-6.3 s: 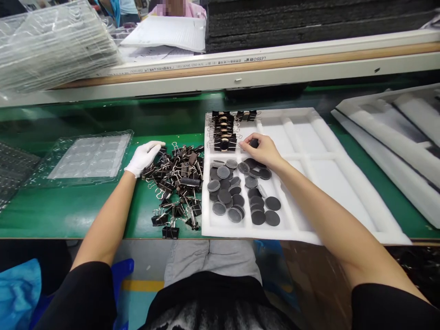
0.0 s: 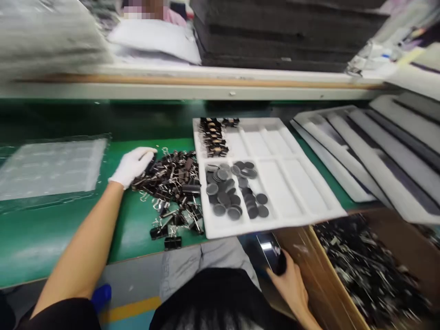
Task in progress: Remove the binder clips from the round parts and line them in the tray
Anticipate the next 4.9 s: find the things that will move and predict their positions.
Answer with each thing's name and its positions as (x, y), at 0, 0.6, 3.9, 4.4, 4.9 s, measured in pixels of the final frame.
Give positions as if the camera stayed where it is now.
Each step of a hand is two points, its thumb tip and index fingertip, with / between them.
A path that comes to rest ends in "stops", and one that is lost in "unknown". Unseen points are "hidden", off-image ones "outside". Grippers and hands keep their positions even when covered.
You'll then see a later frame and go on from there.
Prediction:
left hand: (152, 155)/(156, 154) (153, 154)/(157, 152) (154, 160)/(161, 157) (149, 158)/(150, 168) (150, 154)/(154, 166)

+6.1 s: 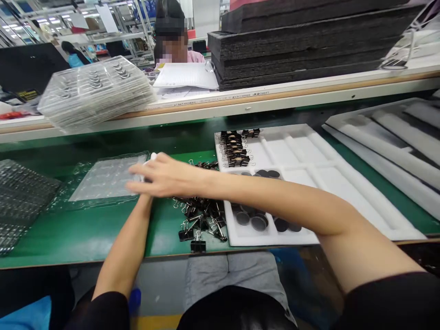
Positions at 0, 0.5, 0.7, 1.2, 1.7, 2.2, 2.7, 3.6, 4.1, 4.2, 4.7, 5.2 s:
gold round watch case: hidden (221, 137) (223, 142) (203, 139) (207, 144) (220, 144) (228, 144) (232, 151) (234, 158) (236, 153) (237, 132) (236, 134)
black round disc: hidden hidden hidden hidden (219, 142) (221, 144) (228, 143) (233, 149) (235, 155) (236, 151) (237, 132) (236, 134)
right hand: (153, 176)/(130, 185) (228, 142)/(215, 131) (228, 142)/(212, 131) (247, 185)/(237, 177) (222, 150)/(217, 134) (217, 152)/(217, 135) (227, 143)/(228, 143) (234, 147)/(231, 147) (235, 156)/(232, 154) (236, 150)/(234, 149) (236, 132)/(236, 128) (235, 134)/(233, 131)

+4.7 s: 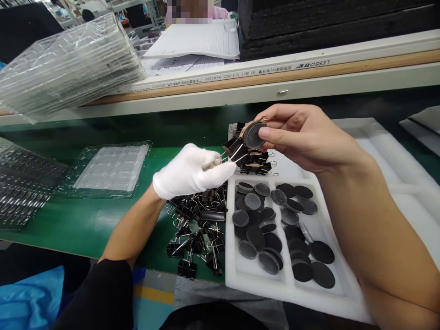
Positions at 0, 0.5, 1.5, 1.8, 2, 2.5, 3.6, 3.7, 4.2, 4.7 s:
gold round watch case: (254, 136) (252, 140) (246, 170) (249, 176) (249, 176) (258, 143) (259, 166) (260, 163) (251, 154) (251, 156)
black round disc: (254, 137) (252, 140) (249, 171) (250, 177) (250, 177) (260, 143) (260, 167) (261, 164) (251, 156) (251, 157)
black binder clip: (235, 150) (239, 152) (226, 161) (231, 164) (231, 165) (231, 150) (245, 164) (246, 161) (238, 154) (239, 154)
left hand: (230, 165)/(201, 173) (232, 166)/(205, 175) (221, 141)/(203, 168) (230, 172)/(196, 176) (232, 175)/(201, 179) (223, 156)/(198, 167) (232, 166)/(216, 176) (234, 165)/(220, 173) (238, 147)/(223, 162) (236, 147)/(227, 152)
right hand: (252, 139)/(255, 128) (249, 142)/(249, 132) (238, 190)/(239, 179) (240, 193)/(239, 187) (236, 192)/(238, 186) (243, 162)/(250, 155) (245, 181)/(240, 169) (245, 180)/(241, 167) (232, 170)/(254, 167) (239, 168)/(250, 160)

